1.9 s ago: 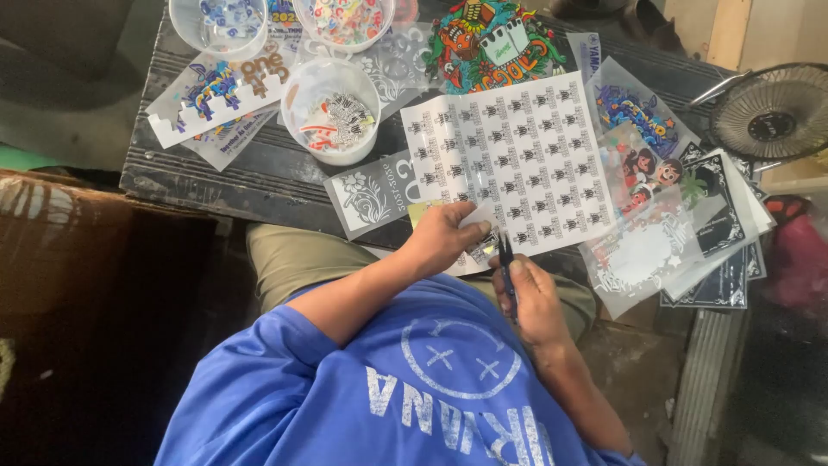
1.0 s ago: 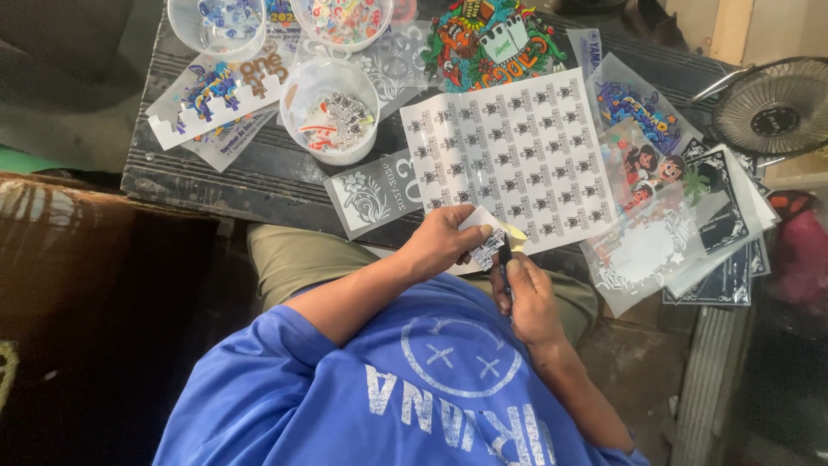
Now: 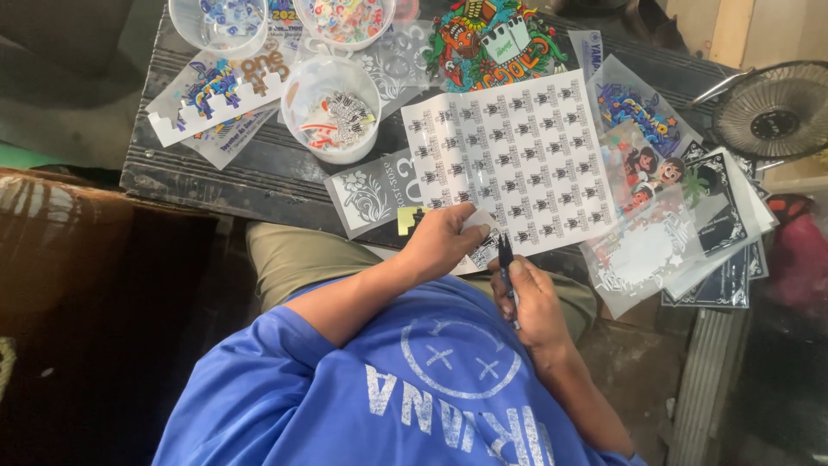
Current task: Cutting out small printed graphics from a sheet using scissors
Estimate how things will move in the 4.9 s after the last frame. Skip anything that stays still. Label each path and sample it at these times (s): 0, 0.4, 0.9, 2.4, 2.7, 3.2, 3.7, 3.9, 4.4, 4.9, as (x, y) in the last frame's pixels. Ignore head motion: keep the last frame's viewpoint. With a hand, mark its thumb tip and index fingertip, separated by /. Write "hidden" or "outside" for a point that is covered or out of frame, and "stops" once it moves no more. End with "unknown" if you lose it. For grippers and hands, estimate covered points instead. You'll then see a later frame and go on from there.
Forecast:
small black thread-snip scissors: (506, 263) (500, 263) (500, 265) (501, 262) (512, 261) (506, 264) (505, 266) (503, 264) (518, 231) (658, 25)
small printed film piece with notched strip: (485, 241) (484, 241) (484, 241) (489, 237) (487, 235) (489, 243) (490, 246) (485, 238) (484, 233) (603, 9)
left hand: (477, 231)/(476, 231) (478, 230)/(475, 231) (485, 235)/(481, 244) (488, 228)/(486, 240) (485, 226)/(489, 225) (489, 237)/(487, 242) (488, 242)/(490, 240) (490, 228)/(489, 224) (481, 244)/(485, 229) (609, 261)/(610, 255)
right hand: (514, 258)/(486, 271) (508, 260)/(482, 266) (507, 255)/(485, 282) (512, 255)/(489, 287) (522, 257)/(495, 286) (512, 257)/(490, 293) (513, 258)/(495, 286) (511, 258)/(490, 287) (490, 237)/(500, 221) outside

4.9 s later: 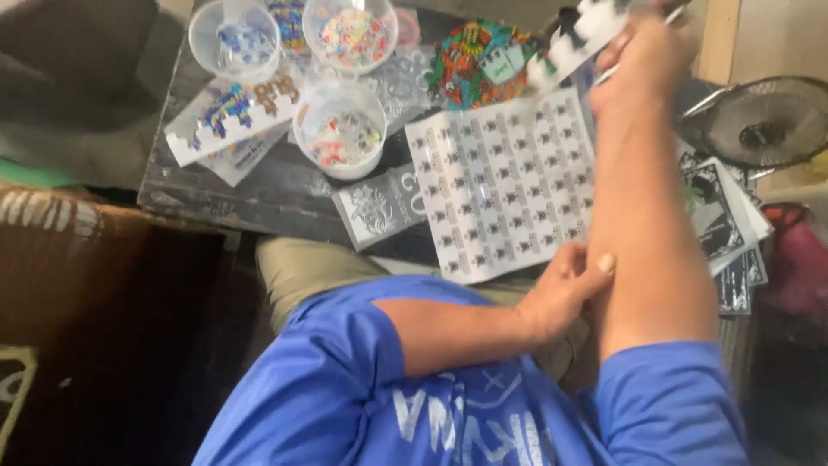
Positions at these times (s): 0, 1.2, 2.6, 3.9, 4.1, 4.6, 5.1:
small black thread-snip scissors: (643, 44) (629, 62) (555, 131) (565, 138) (570, 160) (537, 211) (510, 247)
small printed film piece with notched strip: (593, 31) (580, 60) (532, 104) (538, 110) (531, 158) (501, 209) (482, 200)
left hand: (609, 260)/(610, 256) (615, 296)/(629, 284) (469, 255)/(485, 284) (538, 282)/(540, 296) (523, 270)/(517, 278) (505, 216)/(500, 223) (482, 214)/(484, 201)
right hand: outside/(655, 18) (613, 51)/(628, 41) (541, 112)/(554, 109) (550, 122)/(562, 117) (550, 162)/(562, 146) (520, 209)/(529, 195) (519, 246)/(486, 248)

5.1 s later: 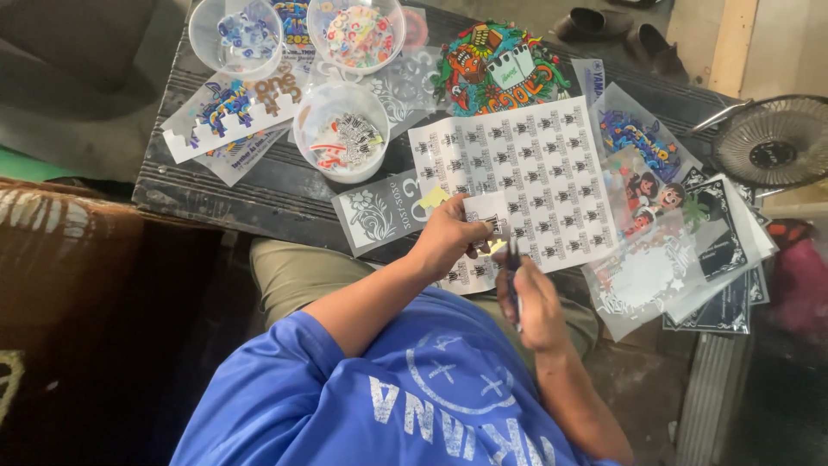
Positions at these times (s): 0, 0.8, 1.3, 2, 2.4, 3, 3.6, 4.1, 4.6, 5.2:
small printed film piece with notched strip: (486, 215) (496, 223) (498, 229) (500, 228) (502, 230) (502, 228) (500, 231) (498, 234) stops
left hand: (486, 230)/(489, 216) (495, 221)/(497, 225) (497, 224)/(499, 229) (498, 225)/(501, 230) (500, 235)/(500, 237) (505, 237)/(503, 235) (496, 243)/(495, 241) (496, 243)/(499, 240) (491, 241)/(496, 237) (486, 241)/(493, 235)

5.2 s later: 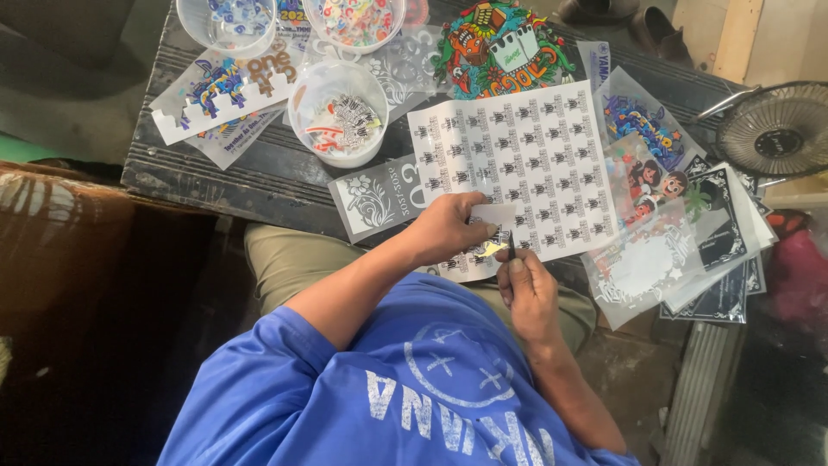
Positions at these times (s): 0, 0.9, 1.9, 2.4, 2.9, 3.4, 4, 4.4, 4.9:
small black thread-snip scissors: (511, 255) (508, 256) (505, 257) (503, 260) (499, 262) stops
left hand: (486, 229)/(493, 223) (487, 212)/(486, 206) (486, 215)/(485, 199) (488, 215)/(488, 203) (491, 218)/(495, 212) (491, 219)/(497, 216) stops
right hand: (518, 259)/(496, 262) (513, 260)/(493, 265) (512, 262)/(491, 267) (510, 264)/(489, 271) (506, 266)/(485, 273) stops

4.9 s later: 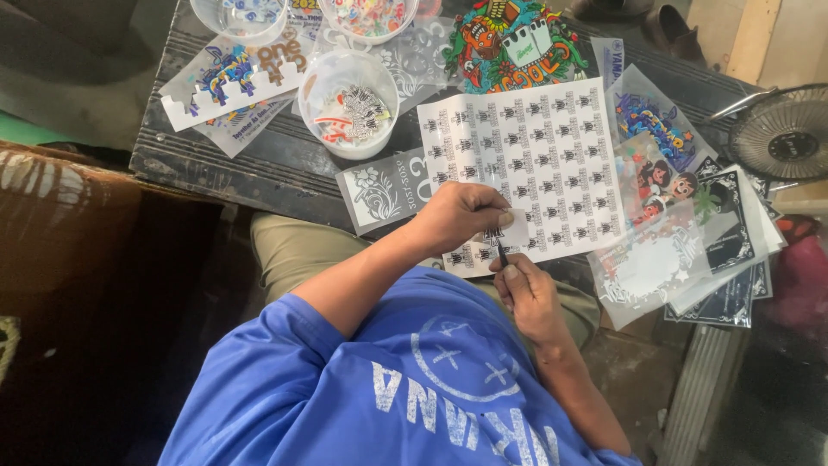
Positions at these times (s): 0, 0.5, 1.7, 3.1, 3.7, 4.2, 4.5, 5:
small black thread-snip scissors: (503, 259) (509, 257) (518, 258) (523, 253) (521, 253) (523, 250) (526, 252) (517, 253)
small printed film piece with notched strip: (502, 228) (506, 226) (517, 225) (522, 227) (521, 227) (523, 226) (522, 226) (512, 213)
left hand: (503, 219)/(509, 216) (499, 219)/(500, 219) (508, 220)/(498, 225) (520, 226)/(513, 231) (512, 230)/(507, 231) (522, 234)/(509, 237) (514, 238)/(508, 240) (507, 224)/(502, 225)
right hand: (511, 265)/(492, 271) (516, 260)/(496, 266) (525, 257)/(502, 261) (530, 255)/(507, 256) (528, 256)/(506, 256) (532, 255)/(509, 255) (534, 257)/(511, 257) (525, 254)/(498, 259)

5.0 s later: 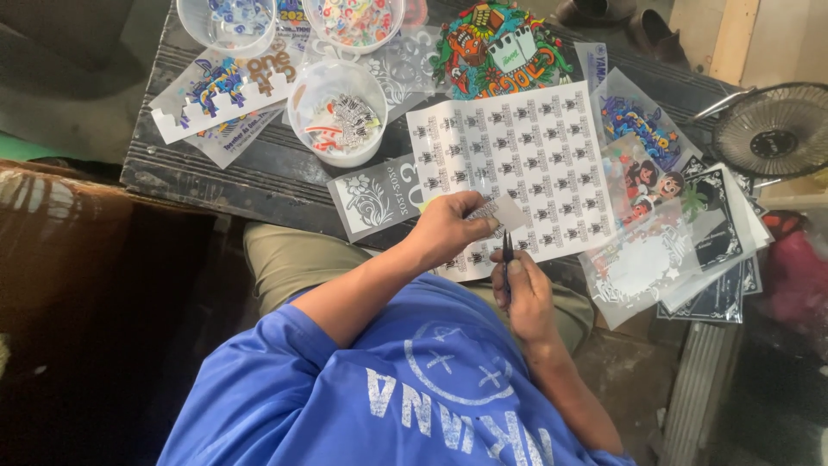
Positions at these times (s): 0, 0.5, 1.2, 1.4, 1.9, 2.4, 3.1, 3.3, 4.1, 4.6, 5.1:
small black thread-snip scissors: (507, 255) (548, 250) (535, 248) (539, 261) (505, 253) (506, 253) stops
small printed film piece with notched strip: (501, 216) (496, 234) (514, 232) (503, 210) (506, 214) (510, 222) stops
right hand: (514, 256)/(489, 261) (527, 256)/(534, 239) (519, 248)/(520, 242) (551, 258)/(517, 247) (513, 259)/(489, 261) (514, 260)/(492, 268) (514, 261)/(494, 271) (514, 262)/(493, 271) (516, 262)/(495, 266) stops

